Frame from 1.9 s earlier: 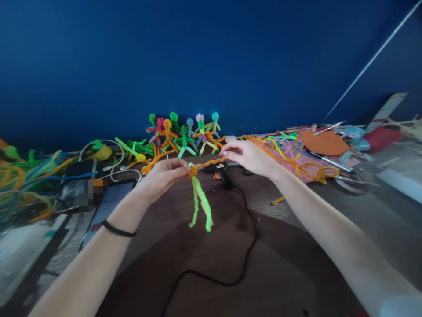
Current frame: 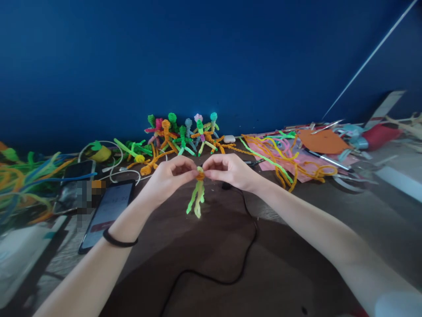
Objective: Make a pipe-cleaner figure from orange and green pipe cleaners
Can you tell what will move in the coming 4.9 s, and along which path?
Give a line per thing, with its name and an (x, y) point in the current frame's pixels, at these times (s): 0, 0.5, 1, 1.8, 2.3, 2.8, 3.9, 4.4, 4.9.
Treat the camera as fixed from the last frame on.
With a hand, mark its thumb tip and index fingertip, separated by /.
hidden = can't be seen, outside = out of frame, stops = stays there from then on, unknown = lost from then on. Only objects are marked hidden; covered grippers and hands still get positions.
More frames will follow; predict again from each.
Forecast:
orange and green pipe-cleaner figure: (200, 182) (196, 181) (186, 172) (189, 179) (195, 182) (184, 181) (187, 184) (187, 184) (190, 185)
black hot glue gun: (220, 175) (220, 175) (218, 169) (217, 147) (218, 143) (216, 153) (215, 160) (215, 159) (215, 153)
left hand: (201, 173)/(197, 174) (194, 168)/(191, 171) (179, 161)/(177, 163) (183, 168)/(181, 168) (188, 173)/(188, 172) (180, 172)/(178, 171) (185, 173)/(185, 174) (184, 175)/(186, 175) (188, 176)/(188, 177)
right hand: (204, 176)/(203, 174) (221, 149)/(216, 149) (213, 177)/(221, 166) (215, 169)/(209, 160) (214, 168)/(207, 164) (216, 171)/(214, 171) (212, 177)/(219, 183) (211, 177)/(216, 179) (210, 167)/(210, 170)

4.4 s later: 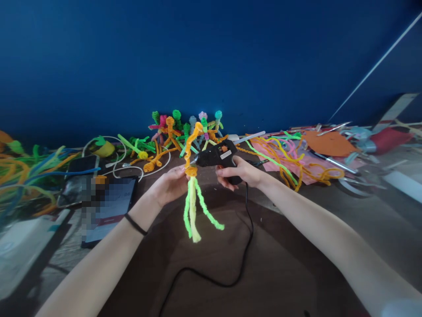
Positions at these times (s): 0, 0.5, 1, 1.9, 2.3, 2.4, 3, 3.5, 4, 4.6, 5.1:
orange and green pipe-cleaner figure: (192, 180) (195, 182) (198, 183) (196, 174) (202, 177) (202, 177) (208, 185) (207, 189) (206, 189) (207, 179) (207, 181)
black hot glue gun: (222, 156) (221, 149) (222, 161) (223, 168) hidden hidden hidden hidden hidden hidden hidden
left hand: (189, 171)/(191, 171) (193, 172)/(193, 173) (195, 173)/(195, 173) (192, 163)/(191, 166) (199, 165)/(198, 169) (200, 166)/(199, 170) (204, 173)/(204, 174) (206, 178)/(205, 176) (205, 179)/(204, 176) (195, 160)/(194, 162) (208, 167)/(205, 169)
right hand: (217, 174)/(222, 176) (216, 163)/(216, 167) (214, 168)/(225, 175) (243, 143)/(233, 136) (210, 167)/(206, 165) (211, 166)/(208, 167) (211, 173)/(213, 174) (210, 176)/(211, 176) (208, 177)/(209, 176) (211, 169)/(212, 169) (212, 169)/(212, 170)

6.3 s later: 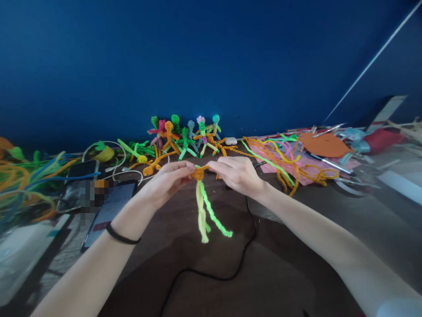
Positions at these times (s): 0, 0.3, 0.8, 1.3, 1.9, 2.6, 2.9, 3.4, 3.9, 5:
orange and green pipe-cleaner figure: (200, 183) (200, 186) (198, 184) (193, 180) (186, 179) (194, 195) (195, 196) (195, 196) (195, 195) (193, 192)
black hot glue gun: hidden hidden hidden (223, 169) (233, 147) (227, 166) (227, 165) (227, 165) (227, 165) (227, 182)
left hand: (197, 168)/(197, 171) (199, 172)/(197, 174) (192, 176)/(189, 175) (184, 171)/(184, 169) (179, 173)/(178, 167) (189, 184)/(188, 184) (189, 186)/(188, 184) (189, 186)/(189, 184) (189, 186)/(188, 185) (186, 182)/(185, 181)
right hand: (212, 168)/(206, 168) (212, 171)/(212, 184) (216, 161)/(215, 177) (219, 176)/(230, 177) (234, 166)/(226, 160) (227, 187)/(236, 192) (229, 186)/(237, 191) (228, 187)/(238, 191) (229, 187)/(238, 190) (214, 169)/(219, 178)

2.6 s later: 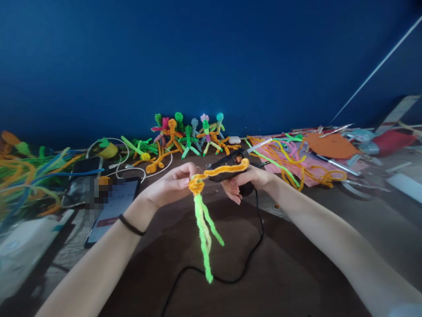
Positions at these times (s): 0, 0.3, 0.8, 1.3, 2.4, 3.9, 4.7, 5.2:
orange and green pipe-cleaner figure: (197, 194) (198, 195) (198, 195) (198, 195) (197, 191) (206, 192) (206, 203) (203, 194)
black hot glue gun: (232, 165) (232, 164) (232, 164) (232, 164) (230, 181) (228, 176) stops
left hand: (193, 183)/(191, 182) (192, 184)/(191, 183) (193, 185)/(192, 182) (193, 184)/(192, 183) (190, 181)/(189, 179) (204, 179)/(202, 180) (205, 191)/(203, 192) (207, 181)/(206, 179)
right hand: (232, 187)/(240, 192) (233, 186)/(241, 191) (233, 187)/(243, 191) (233, 187)/(243, 190) (217, 168)/(222, 178) (215, 177)/(217, 179) (216, 192)/(208, 188) (214, 191)/(215, 187)

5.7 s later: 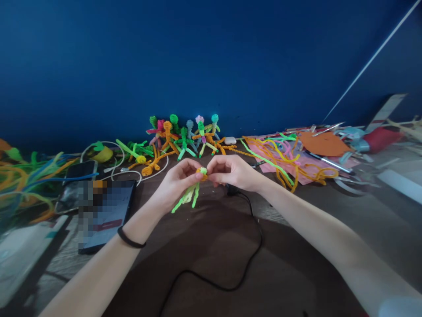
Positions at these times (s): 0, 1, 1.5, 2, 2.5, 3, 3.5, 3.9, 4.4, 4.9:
orange and green pipe-cleaner figure: (196, 183) (197, 181) (196, 177) (187, 172) (181, 169) stops
left hand: (204, 173)/(201, 172) (209, 173)/(208, 166) (200, 167)/(204, 163) (191, 160)/(195, 161) (183, 158)/(185, 155) (183, 158)/(184, 157) (182, 161)/(185, 161) (184, 160)/(184, 155) (188, 164)/(188, 156) (178, 163)/(184, 157)
right hand: (207, 180)/(208, 177) (207, 178)/(216, 168) (208, 173)/(208, 173) (212, 167)/(205, 166) (215, 161)/(216, 167) (212, 163)/(210, 163) (211, 170)/(209, 172) (210, 158)/(216, 170) (214, 156)/(217, 172) (219, 178)/(224, 168)

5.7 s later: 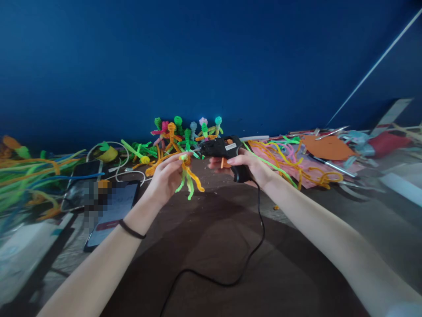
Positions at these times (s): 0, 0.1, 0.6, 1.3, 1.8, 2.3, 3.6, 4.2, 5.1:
orange and green pipe-cleaner figure: (187, 169) (187, 169) (189, 171) (189, 171) (190, 171) (191, 172) (193, 173) (195, 174) (199, 186)
black hot glue gun: (226, 150) (225, 151) (224, 153) (224, 153) (224, 152) (228, 147) hidden (217, 175) hidden
left hand: (183, 162)/(188, 155) (183, 162)/(189, 155) (186, 163)/(192, 156) (186, 163)/(192, 157) (187, 164)/(191, 154) (190, 164)/(186, 161) (195, 166)/(194, 162) (197, 167)/(195, 165) (199, 175)/(203, 176)
right hand: (229, 163)/(220, 158) (228, 165)/(220, 162) (222, 165)/(228, 172) (222, 166)/(228, 169) (221, 165)/(229, 171) (224, 154)/(223, 152) (205, 178)/(207, 178) (215, 166)/(209, 169) (214, 175)/(210, 175)

